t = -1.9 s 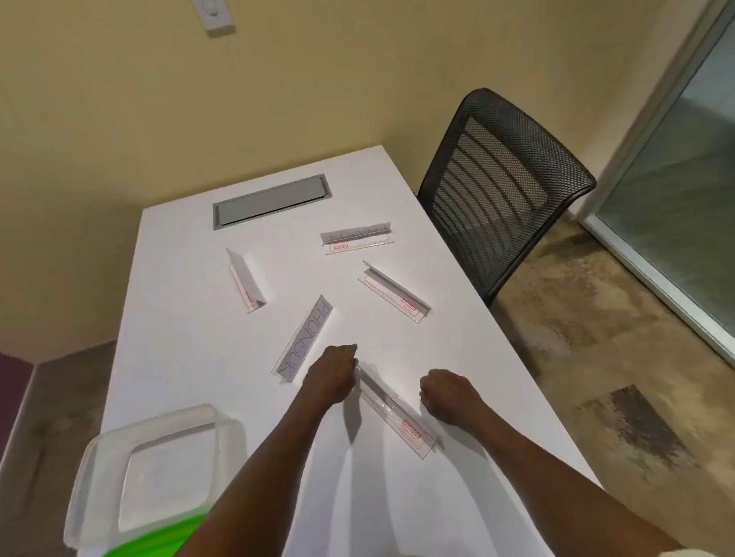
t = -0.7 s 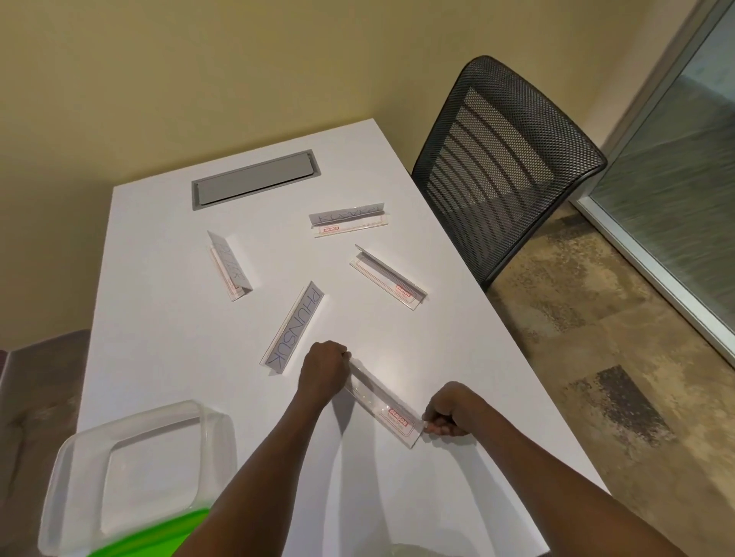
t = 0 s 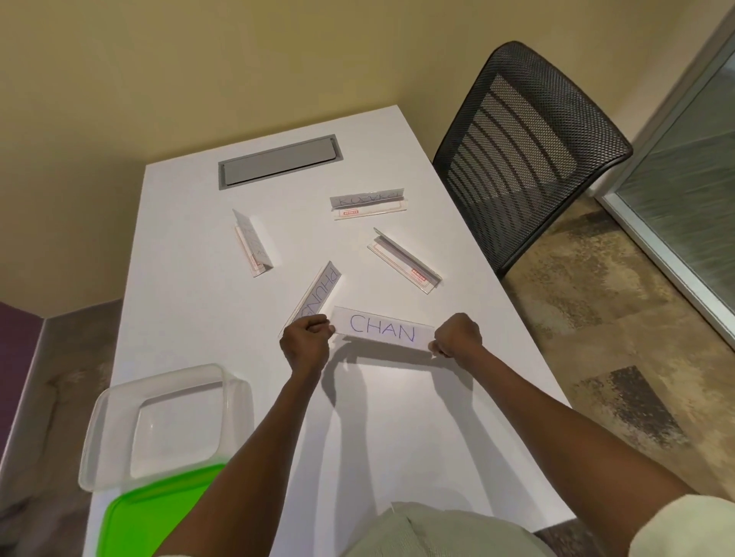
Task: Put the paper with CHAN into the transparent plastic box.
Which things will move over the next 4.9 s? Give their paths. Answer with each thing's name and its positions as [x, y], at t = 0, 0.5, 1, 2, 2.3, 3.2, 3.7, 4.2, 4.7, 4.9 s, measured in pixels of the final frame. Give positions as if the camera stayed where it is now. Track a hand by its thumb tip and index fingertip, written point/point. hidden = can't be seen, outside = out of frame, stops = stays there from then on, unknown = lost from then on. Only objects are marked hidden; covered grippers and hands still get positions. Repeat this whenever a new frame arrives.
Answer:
folded paper name card reading CHAN: [384, 328] [382, 351] [379, 355] [378, 356] [380, 355] [380, 357] [375, 358] [342, 351] [272, 363] [242, 374]
left hand: [335, 330]/[330, 321] [332, 365]/[331, 356] [326, 370]/[330, 373] [325, 375]/[323, 350] [333, 382]/[334, 356] [337, 360]/[338, 371] [326, 373]/[329, 365] [292, 375]/[292, 351] [210, 400]/[209, 368] [172, 406]/[176, 373]
right hand: [435, 344]/[438, 342] [438, 353]/[436, 352] [432, 356]/[433, 356] [431, 359]/[427, 331] [428, 365]/[419, 342] [428, 349]/[420, 345] [433, 370]/[425, 353] [405, 371]/[398, 353] [334, 388]/[324, 370] [301, 397]/[289, 380]

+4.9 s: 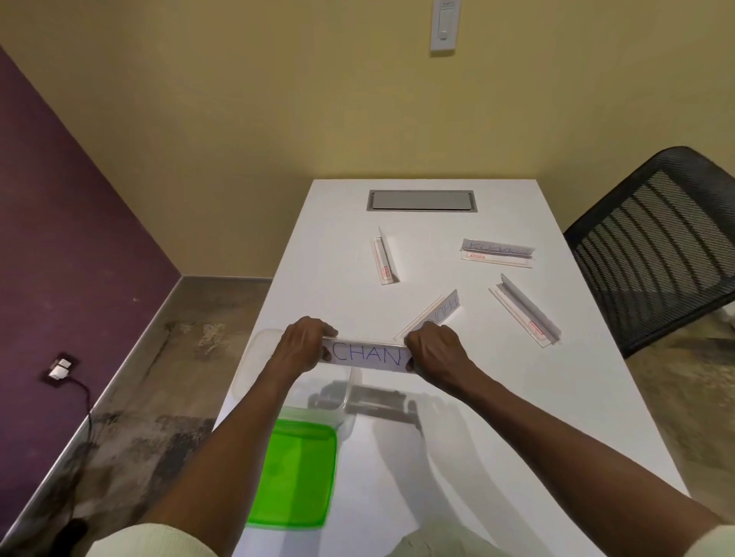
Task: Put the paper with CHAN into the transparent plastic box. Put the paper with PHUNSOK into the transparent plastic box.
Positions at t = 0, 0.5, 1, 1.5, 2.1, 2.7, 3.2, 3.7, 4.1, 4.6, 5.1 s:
folded paper name card reading CHAN: [366, 355] [305, 363] [289, 376] [293, 382] [292, 389] [294, 391] [301, 388] stops
left hand: [326, 353]/[334, 330] [268, 363]/[278, 339] [260, 378]/[268, 359] [255, 375]/[264, 370] [255, 379]/[264, 378] [255, 376]/[267, 373] [275, 344]/[280, 350] [355, 324]/[358, 328] [382, 333]/[388, 340] [410, 317]/[410, 321] [432, 308]/[435, 311]
right hand: [429, 385]/[430, 364] [366, 398]/[363, 374] [348, 399]/[339, 386] [346, 395]/[337, 389] [324, 372]/[330, 388] [337, 396]/[334, 389] [344, 345]/[350, 352] [426, 353]/[433, 353] [474, 346]/[483, 345] [471, 329]/[479, 328] [452, 328]/[452, 335]

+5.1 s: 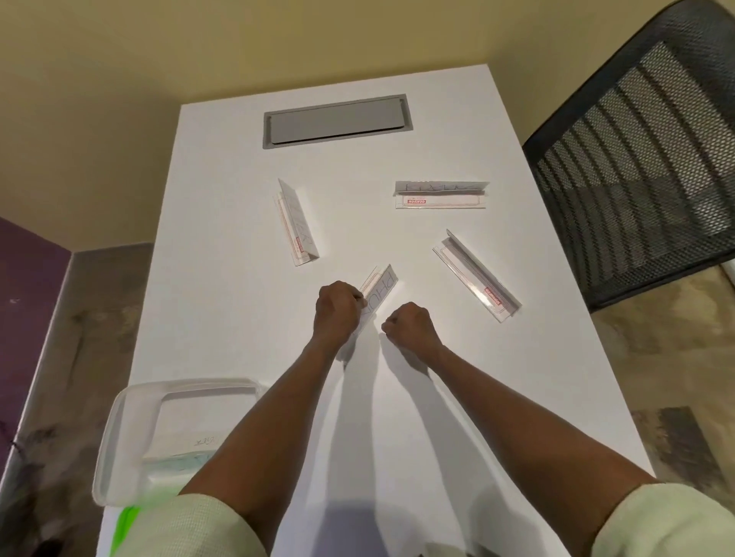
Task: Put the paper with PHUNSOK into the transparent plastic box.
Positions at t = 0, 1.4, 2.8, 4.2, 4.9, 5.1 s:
folded paper name card reading PHUNSOK: [370, 301] [353, 290] [373, 315] [373, 314] [357, 320] [335, 329]
left hand: [359, 303]/[365, 307] [348, 307]/[349, 305] [321, 342]/[323, 335] [323, 331]/[327, 316] [296, 322]/[306, 310] [268, 331]/[280, 318]
right hand: [389, 325]/[389, 333] [393, 308]/[394, 304] [426, 319]/[422, 289] [425, 310]/[419, 306] [413, 312]/[407, 295] [399, 323]/[397, 310]

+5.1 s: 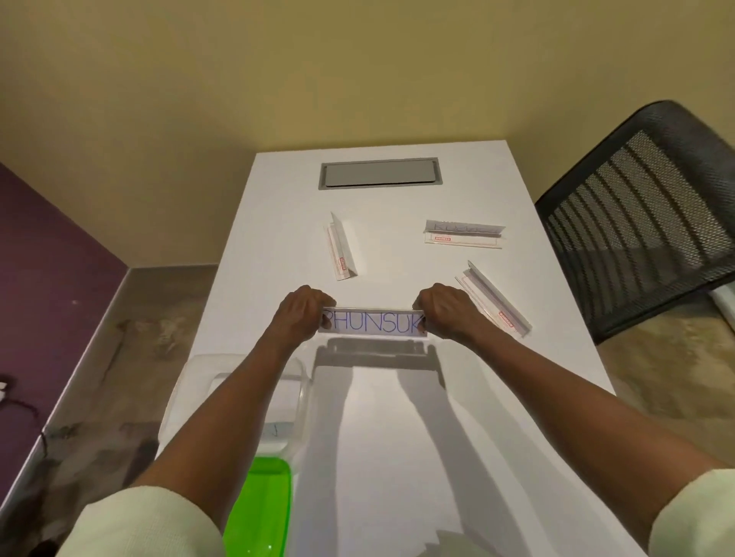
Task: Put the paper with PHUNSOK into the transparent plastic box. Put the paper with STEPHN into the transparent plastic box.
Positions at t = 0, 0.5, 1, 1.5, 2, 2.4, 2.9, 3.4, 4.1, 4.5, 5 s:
folded paper name card reading PHUNSOK: [372, 322] [311, 345] [253, 374] [239, 386] [239, 393] [241, 393] [245, 394] stops
left hand: [319, 318]/[329, 309] [249, 343]/[264, 327] [195, 384]/[203, 359] [186, 384]/[196, 363] [184, 377]/[197, 381] [184, 404]/[191, 404] [183, 420]/[196, 408] [203, 375]/[214, 377] [243, 346]/[251, 350] [335, 334]/[324, 350] [410, 318]/[410, 324]
right hand: [426, 320]/[425, 311] [368, 350]/[369, 334] [308, 370]/[309, 366] [304, 406]/[290, 395] [292, 396]/[277, 403] [295, 399]/[271, 398] [294, 404]/[287, 408] [279, 394]/[260, 393] [348, 371]/[336, 374] [428, 376]/[428, 374] [511, 361]/[514, 366]

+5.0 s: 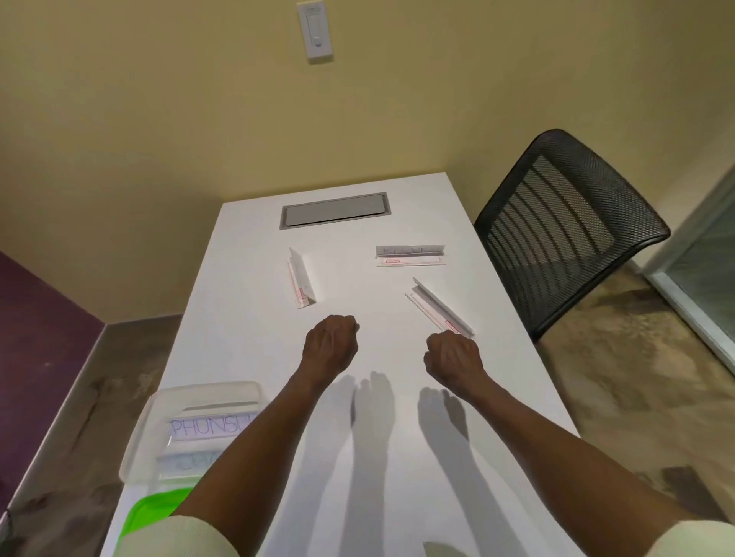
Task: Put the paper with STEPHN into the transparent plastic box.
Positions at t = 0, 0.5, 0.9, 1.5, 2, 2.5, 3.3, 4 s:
folded paper name card reading STEPHN: [439, 310] [439, 310] [439, 310] [443, 312] [435, 312] [415, 299] [405, 320] [406, 327]
left hand: [350, 328]/[351, 334] [370, 303]/[370, 313] [381, 284]/[387, 285] [410, 275]/[412, 280] [401, 278]/[403, 283] [376, 293]/[373, 287] [364, 326]/[367, 317] [361, 340]/[364, 334]
right hand: [442, 357]/[442, 360] [466, 335]/[466, 340] [482, 324]/[479, 331] [480, 324]/[476, 332] [474, 329]/[473, 333] [463, 310]/[459, 308] [457, 323]/[453, 325] [458, 331]/[452, 332]

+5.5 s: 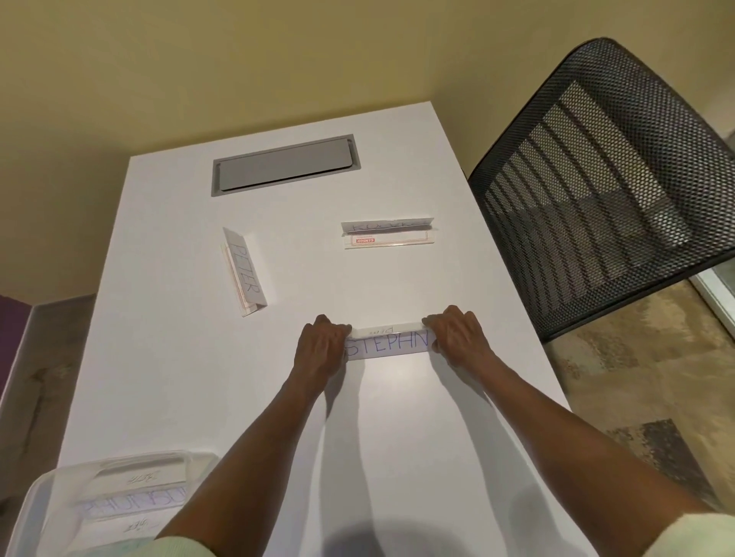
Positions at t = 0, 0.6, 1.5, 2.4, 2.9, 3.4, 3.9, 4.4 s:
folded paper name card reading STEPHN: [387, 341] [389, 341] [379, 358] [248, 442] [143, 500] [70, 547] outside outside
left hand: [330, 372]/[340, 355] [336, 335]/[343, 337] [306, 377]/[315, 354] [164, 451]/[182, 415] [45, 504]/[77, 472] outside/[10, 518] outside/[25, 525] outside/[50, 537]
right hand: [454, 356]/[438, 336] [454, 354]/[442, 344] [452, 358]/[445, 350] [331, 440]/[328, 420] [235, 492]/[234, 477] [155, 540]/[161, 521] [130, 543]/[134, 521] outside

